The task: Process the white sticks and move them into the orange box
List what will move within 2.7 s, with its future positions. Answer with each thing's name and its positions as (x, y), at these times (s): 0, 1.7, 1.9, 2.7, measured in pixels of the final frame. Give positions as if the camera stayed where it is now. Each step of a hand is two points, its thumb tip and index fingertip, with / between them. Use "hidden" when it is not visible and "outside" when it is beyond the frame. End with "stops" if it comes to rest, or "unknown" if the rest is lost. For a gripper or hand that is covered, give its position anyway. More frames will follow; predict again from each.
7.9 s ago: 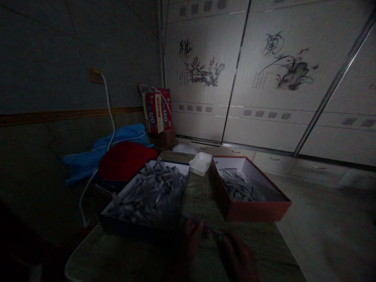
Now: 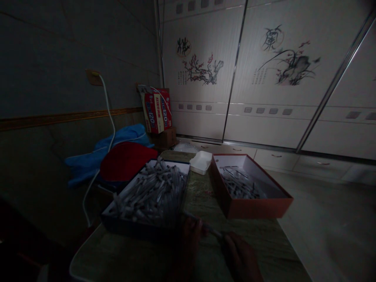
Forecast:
right hand: (226, 240)/(221, 240) (225, 239)/(221, 238) (224, 247)/(223, 238) (240, 233)/(239, 234)

